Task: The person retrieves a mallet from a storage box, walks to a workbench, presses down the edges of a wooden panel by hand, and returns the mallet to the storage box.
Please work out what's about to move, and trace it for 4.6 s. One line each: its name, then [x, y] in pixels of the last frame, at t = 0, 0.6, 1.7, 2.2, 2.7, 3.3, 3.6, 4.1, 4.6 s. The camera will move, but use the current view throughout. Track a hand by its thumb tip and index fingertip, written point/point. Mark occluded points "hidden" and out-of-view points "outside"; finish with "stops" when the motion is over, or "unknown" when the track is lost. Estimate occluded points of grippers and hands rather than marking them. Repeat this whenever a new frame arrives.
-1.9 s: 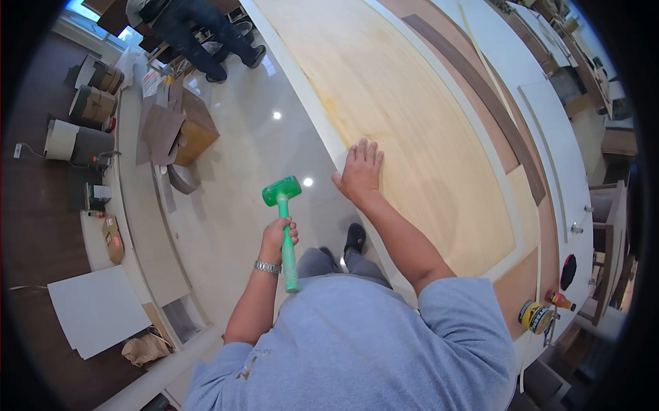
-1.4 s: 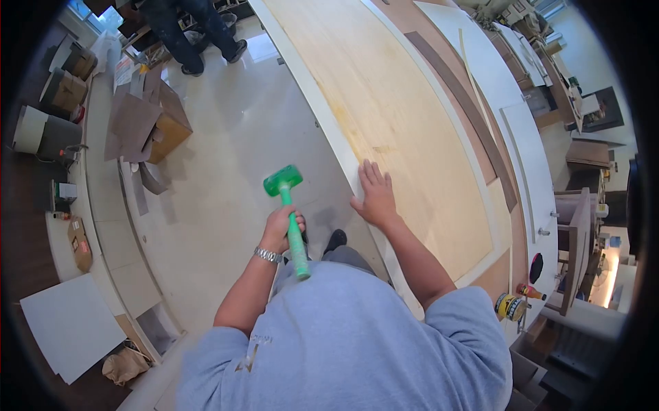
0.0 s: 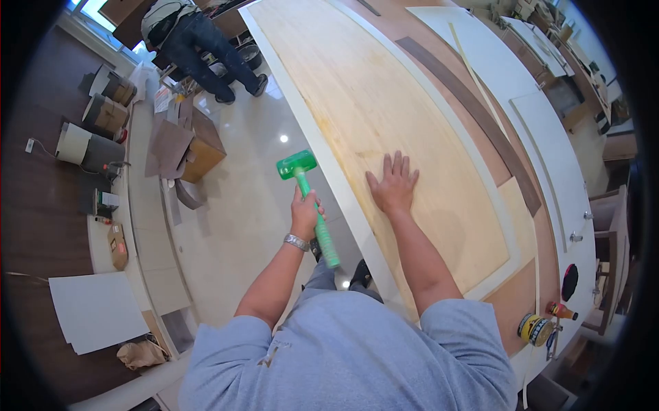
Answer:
green rubber mallet: [307, 192] [301, 187] [304, 189] [291, 186] [303, 187] [298, 178] [292, 164] [273, 140] [268, 125]
left hand: [312, 191]/[310, 187] [307, 187]/[299, 174] [311, 191]/[301, 176] [302, 186]/[291, 176] [308, 189]/[300, 176] [305, 180]/[296, 168] [298, 167]/[289, 156] [285, 141]/[275, 132] [279, 126]/[272, 118]

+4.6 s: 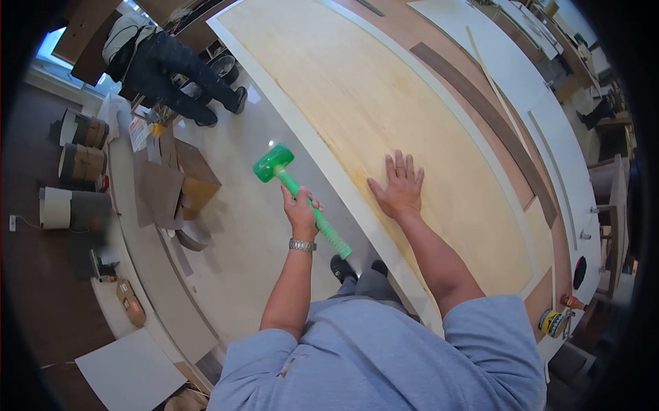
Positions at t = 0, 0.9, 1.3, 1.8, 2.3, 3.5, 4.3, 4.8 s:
green rubber mallet: [291, 188] [295, 178] [306, 201] [300, 193] [271, 156] [244, 107] [295, 57] [355, 296]
left hand: [307, 189]/[293, 176] [305, 180]/[296, 169] [319, 203]/[305, 188] [313, 195]/[299, 182] [282, 155]/[269, 147] [251, 109]/[248, 103] [296, 74]/[304, 51] [322, 291]/[364, 288]

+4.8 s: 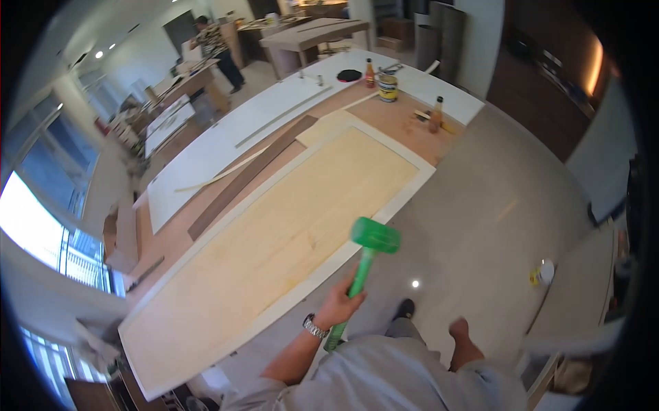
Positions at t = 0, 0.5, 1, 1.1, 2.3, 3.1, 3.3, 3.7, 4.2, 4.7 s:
green rubber mallet: [364, 269] [414, 263] [467, 205] [472, 199] [529, 137] [548, 124] [550, 123] [553, 122] [560, 126] [583, 142]
tall white cabinet door: hidden [602, 150] [602, 150] [602, 150] [602, 150] [602, 150] [610, 147] [612, 148] [619, 165] [621, 179]
left hand: [364, 294]/[356, 264] [414, 274]/[407, 269] [464, 210]/[458, 208] [471, 198]/[466, 195] [526, 135]/[525, 134] [549, 124]/[547, 123] [548, 120]/[546, 119] [550, 117]/[548, 116] [557, 120]/[555, 119] [581, 139]/[579, 139]
right hand: [448, 326]/[450, 327] [495, 309]/[495, 311] [531, 284]/[528, 289] [544, 264]/[542, 271] [572, 176]/[573, 181] [590, 124]/[595, 131] [589, 126]/[595, 132] [590, 127]/[595, 130] [594, 139]/[597, 141] [600, 151]/[602, 152]

